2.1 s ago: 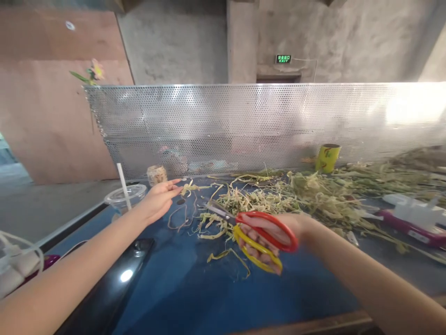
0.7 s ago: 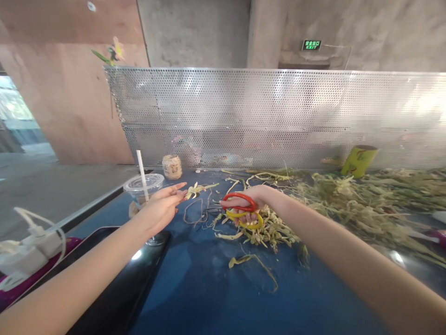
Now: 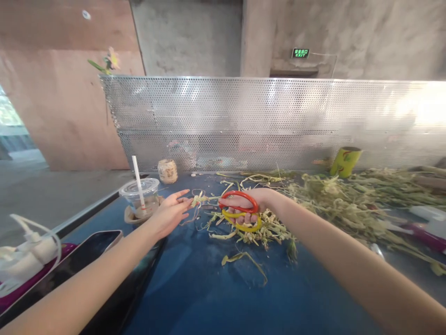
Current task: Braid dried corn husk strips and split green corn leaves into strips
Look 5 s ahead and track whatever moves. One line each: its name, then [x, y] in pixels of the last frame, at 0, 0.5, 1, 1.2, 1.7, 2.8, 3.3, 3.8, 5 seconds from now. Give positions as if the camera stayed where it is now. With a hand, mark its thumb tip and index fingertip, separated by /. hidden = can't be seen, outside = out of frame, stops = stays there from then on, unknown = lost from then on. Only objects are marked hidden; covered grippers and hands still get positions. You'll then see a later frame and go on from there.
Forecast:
red and yellow handled scissors: [233, 210] [236, 214] [235, 218] [236, 218] [241, 221] [227, 218] [258, 200] [301, 222] [304, 247]
small corn husk braid with twine: [199, 199] [204, 195] [208, 195] [206, 195] [199, 192] [199, 193] [199, 162] [199, 126] [209, 116]
left hand: [196, 199]/[192, 189] [200, 200]/[192, 189] [206, 197]/[197, 189] [202, 198]/[196, 189] [195, 196]/[190, 188] [193, 198]/[189, 190] unknown
right hand: [217, 199]/[236, 215] [222, 198]/[237, 221] [224, 198]/[232, 232] [226, 196]/[235, 232] [229, 199]/[238, 236] [216, 196]/[223, 228] [240, 196]/[252, 208] [287, 214]/[299, 225] [294, 219]/[288, 257]

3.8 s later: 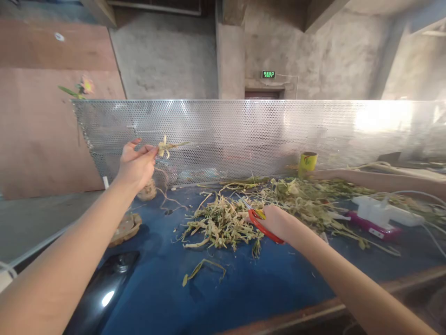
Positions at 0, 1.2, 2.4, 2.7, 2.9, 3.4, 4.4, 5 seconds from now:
red and yellow handled scissors: [259, 221] [255, 245] [188, 239] [189, 238] [188, 237] [180, 236] [185, 233] [225, 223]
small corn husk braid with twine: [165, 147] [173, 139] [167, 179] [165, 179] [166, 180] [159, 181] [161, 181] [176, 186]
left hand: [160, 154]/[145, 140] [166, 143]/[155, 133] [163, 183]/[156, 176] [163, 182]/[156, 177] [162, 184]/[154, 178] [155, 185]/[148, 180] [157, 185]/[150, 179] [170, 191]/[161, 184]
right hand: [248, 216]/[259, 224] [246, 218]/[242, 251] [199, 204]/[176, 239] [200, 205]/[179, 238] [196, 204]/[181, 238] [192, 201]/[174, 236] [199, 198]/[180, 235] [211, 214]/[224, 224]

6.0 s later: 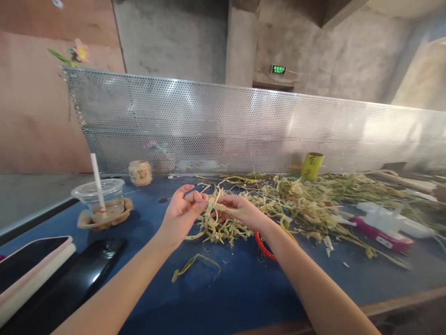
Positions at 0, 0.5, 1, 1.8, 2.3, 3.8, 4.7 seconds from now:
small corn husk braid with twine: [215, 203] [228, 225] [239, 234] [221, 209] [220, 212] [211, 219] [220, 214]
left hand: [208, 201]/[194, 187] [223, 219]/[214, 203] [233, 228]/[226, 217] [220, 219]/[223, 217] [218, 218]/[222, 213] [219, 218]/[200, 208] [216, 212]/[199, 207]
right hand: [218, 209]/[207, 202] [216, 227]/[215, 221] [221, 235]/[219, 228] [228, 206]/[223, 206] [226, 210]/[223, 210] [216, 219]/[219, 222] [229, 209]/[229, 213]

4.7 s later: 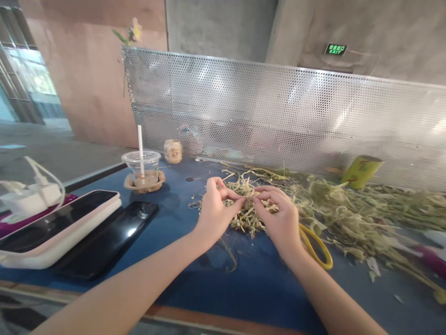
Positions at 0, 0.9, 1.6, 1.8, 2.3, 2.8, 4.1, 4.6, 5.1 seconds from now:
small corn husk braid with twine: [247, 201] [247, 203] [254, 212] [254, 207] [251, 204] [246, 205] [241, 199] [245, 204] [245, 206]
left hand: [243, 199]/[227, 190] [248, 209]/[239, 208] [254, 220]/[248, 222] [255, 219]/[244, 220] [250, 212]/[238, 212] [247, 207]/[237, 203] [243, 200]/[227, 195] [250, 209]/[235, 200] [247, 210]/[230, 192]
right hand: [258, 199]/[257, 203] [263, 193]/[253, 194] [258, 208]/[254, 213] [258, 202]/[257, 207] [260, 197]/[259, 200] [260, 198]/[257, 198] [263, 194]/[259, 192] [258, 202]/[252, 194] [260, 214]/[247, 198]

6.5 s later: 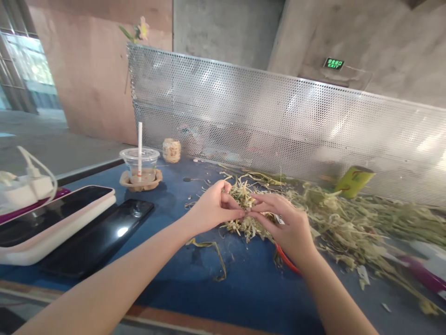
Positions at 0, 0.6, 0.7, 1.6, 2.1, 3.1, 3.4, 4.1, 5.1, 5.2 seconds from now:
right hand: [256, 212]/[251, 199] [253, 217]/[247, 198] [254, 215]/[247, 200] [251, 217]/[244, 203] [251, 215]/[241, 210] [251, 229]/[237, 217] [253, 222]/[238, 209] [255, 217]/[249, 202] [257, 218]/[248, 215] [257, 219]/[250, 216]

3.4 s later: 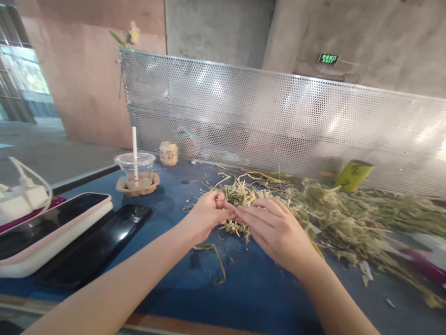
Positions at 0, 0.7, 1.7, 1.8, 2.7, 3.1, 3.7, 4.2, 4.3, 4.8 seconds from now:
small corn husk braid with twine: [234, 210] [240, 210] [242, 211] [242, 211] [243, 212] [246, 211] [245, 212] [246, 209] [245, 209] [243, 205]
left hand: [243, 212]/[221, 202] [241, 208]/[220, 200] [244, 211]/[222, 204] [244, 212]/[222, 204] [245, 213]/[222, 204] [243, 210]/[220, 201] [244, 213]/[224, 203] [246, 210]/[226, 202] [245, 212]/[225, 201] [246, 210]/[232, 185]
right hand: [250, 223]/[234, 210] [252, 217]/[244, 203] [254, 218]/[245, 215] [254, 219]/[247, 216] [254, 217]/[245, 217] [259, 209]/[255, 208] [254, 213]/[248, 214] [254, 213]/[248, 212] [254, 213]/[248, 213] [250, 207]/[245, 206]

